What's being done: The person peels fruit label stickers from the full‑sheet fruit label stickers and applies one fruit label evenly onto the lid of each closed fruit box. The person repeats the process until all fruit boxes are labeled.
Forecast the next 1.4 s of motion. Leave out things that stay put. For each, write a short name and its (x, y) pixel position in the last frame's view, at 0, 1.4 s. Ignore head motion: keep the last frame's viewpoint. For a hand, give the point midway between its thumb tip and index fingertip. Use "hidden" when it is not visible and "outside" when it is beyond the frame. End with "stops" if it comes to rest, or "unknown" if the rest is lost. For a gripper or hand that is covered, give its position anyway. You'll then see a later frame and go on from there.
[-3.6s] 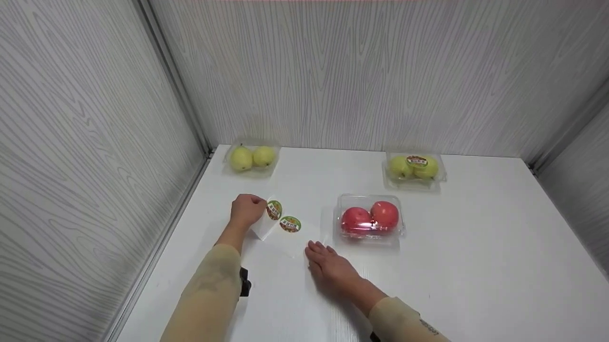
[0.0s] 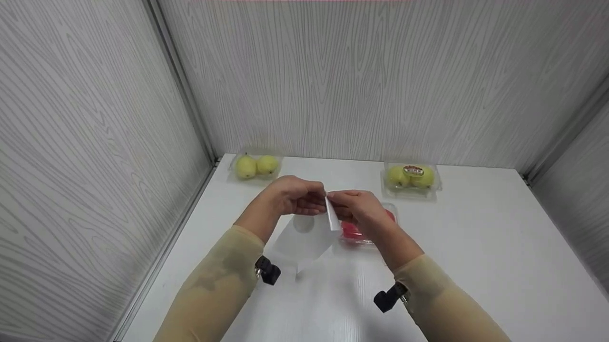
white sticker backing sheet: (306, 233) (325, 216)
right hand: (324, 192) (341, 191)

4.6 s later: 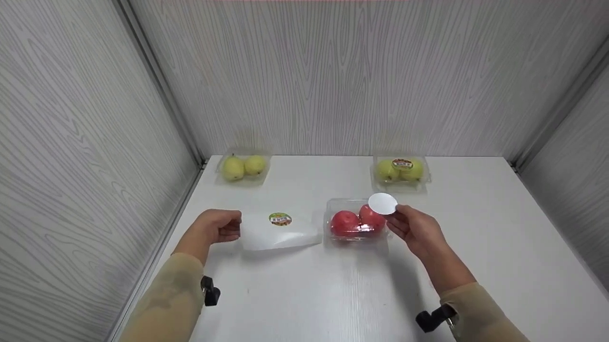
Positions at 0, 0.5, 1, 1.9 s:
white sticker backing sheet: (280, 231) (276, 233) (271, 235) (268, 234)
left hand: (238, 218) (232, 225) (227, 228) (217, 218)

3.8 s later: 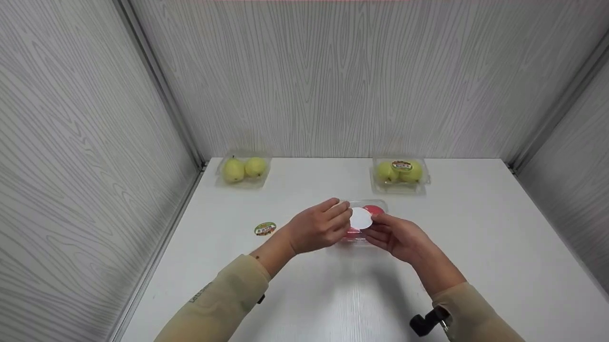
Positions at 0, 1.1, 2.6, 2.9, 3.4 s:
left hand: (342, 215) (341, 210) (347, 207) stops

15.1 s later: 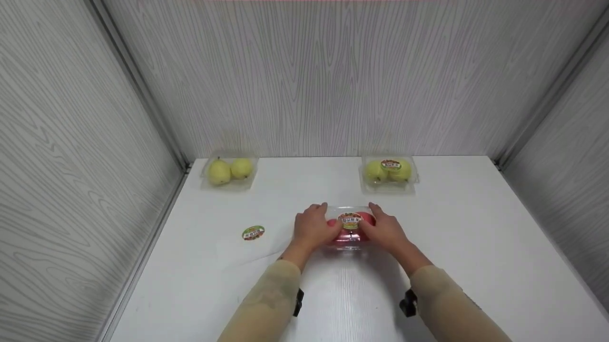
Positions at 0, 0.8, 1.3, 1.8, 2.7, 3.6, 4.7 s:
oval fruit label sticker: (350, 220) (350, 222) (350, 222) (350, 222) (349, 221) (345, 211) (338, 196)
clear box of red fruit: (349, 228) (349, 228) (349, 228) (349, 228) (348, 228) (344, 218) (338, 203)
left hand: (329, 207) (332, 221) (332, 242) (333, 253) (332, 251) (328, 239) (322, 221)
right hand: (362, 207) (367, 218) (368, 241) (368, 250) (366, 250) (361, 239) (354, 221)

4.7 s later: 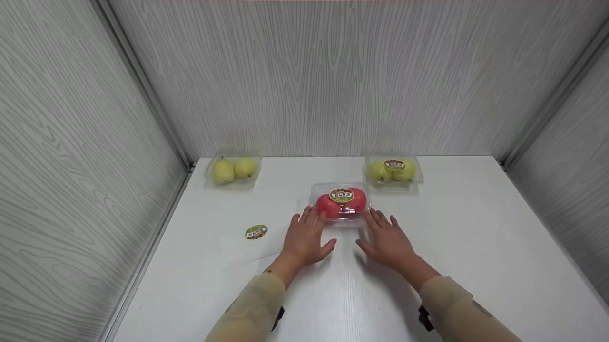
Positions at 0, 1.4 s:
oval fruit label sticker: (342, 196) (339, 177)
clear box of red fruit: (341, 203) (338, 184)
left hand: (325, 221) (323, 200)
right hand: (357, 221) (353, 199)

